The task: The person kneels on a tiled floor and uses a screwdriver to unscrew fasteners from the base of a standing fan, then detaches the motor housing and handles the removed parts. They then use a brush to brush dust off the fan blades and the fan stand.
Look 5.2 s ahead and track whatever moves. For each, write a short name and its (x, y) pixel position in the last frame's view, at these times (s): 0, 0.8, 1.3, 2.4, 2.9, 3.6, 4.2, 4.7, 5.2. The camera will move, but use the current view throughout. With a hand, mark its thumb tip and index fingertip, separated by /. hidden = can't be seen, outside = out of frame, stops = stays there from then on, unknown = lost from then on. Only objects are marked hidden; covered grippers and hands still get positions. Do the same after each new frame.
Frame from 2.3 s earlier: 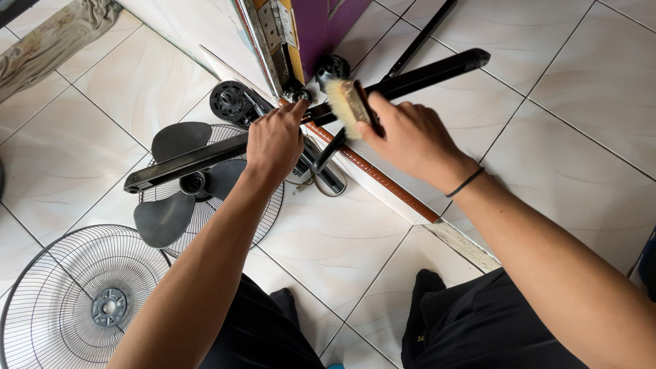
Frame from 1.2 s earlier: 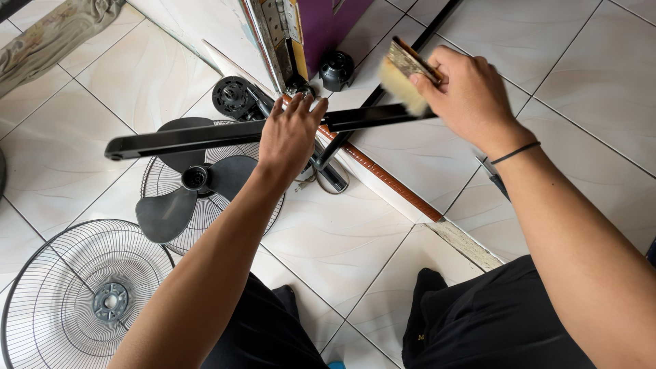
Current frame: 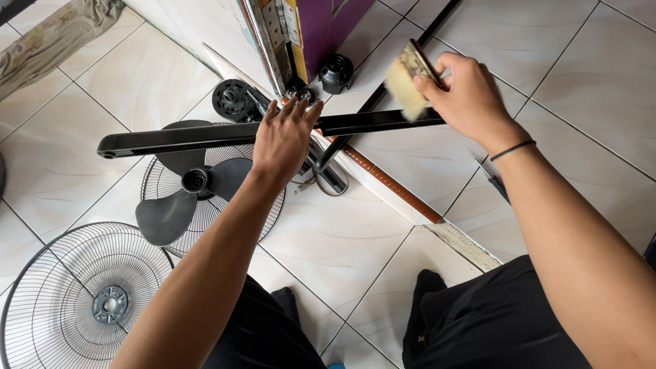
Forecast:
long black fan base bar: (305, 128) (301, 125) (304, 125) (353, 126) (374, 143) (311, 122) (315, 126) (320, 121) (316, 118)
wide pale-bristled paintbrush: (414, 79) (453, 86) (504, 55) (382, 76) (366, 72) (375, 55) (407, 58) (377, 93) (355, 100)
left hand: (301, 126)/(318, 100) (292, 126)/(314, 95) (289, 126)/(311, 98) (335, 131)/(341, 101) (367, 183)/(367, 171) (295, 119)/(311, 94) (301, 124)/(314, 88) (304, 128)/(315, 89) (298, 129)/(309, 88)
right hand: (415, 80)/(433, 87) (457, 85)/(476, 92) (506, 60)/(522, 71) (382, 94)/(401, 83) (386, 92)/(405, 87) (387, 80)/(404, 70) (416, 75)/(437, 76) (385, 109)/(396, 101) (370, 118)/(386, 111)

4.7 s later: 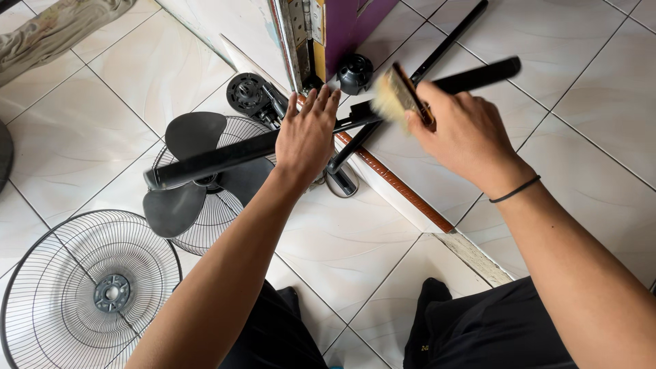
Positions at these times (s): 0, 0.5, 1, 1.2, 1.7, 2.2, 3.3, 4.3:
wide pale-bristled paintbrush: (401, 97) (378, 103) (457, 74) (505, 73) (459, 92) (428, 97) (406, 83) (409, 84)
left hand: (320, 127)/(334, 88) (314, 128)/(328, 87) (316, 126)/(326, 88) (311, 124)/(326, 89) (309, 121)/(328, 90) (317, 123)/(334, 93) (319, 125)/(336, 90) (314, 121)/(361, 87)
right hand: (408, 114)/(419, 107) (393, 122)/(408, 116) (462, 90)/(478, 93) (503, 87)/(518, 88) (467, 108)/(474, 113) (440, 110)/(453, 112) (411, 100)/(426, 100) (416, 99)/(431, 102)

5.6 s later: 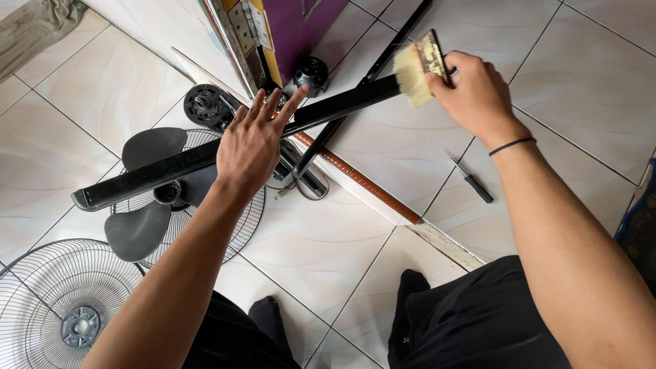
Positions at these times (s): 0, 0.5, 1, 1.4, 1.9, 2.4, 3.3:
wide pale-bristled paintbrush: (423, 68) (462, 57) (402, 82) (408, 80) (364, 95) (345, 103) (338, 95)
left hand: (263, 129)/(302, 90) (261, 131)/(299, 91) (255, 129)/(295, 90) (259, 129)/(294, 88) (267, 131)/(305, 93) (277, 129)/(298, 86) (273, 130)/(287, 80)
right hand: (428, 77)/(442, 83) (461, 67)/(478, 68) (412, 93)/(423, 102) (416, 93)/(430, 95) (371, 107)/(384, 107) (351, 119)/(368, 116) (344, 110)/(362, 107)

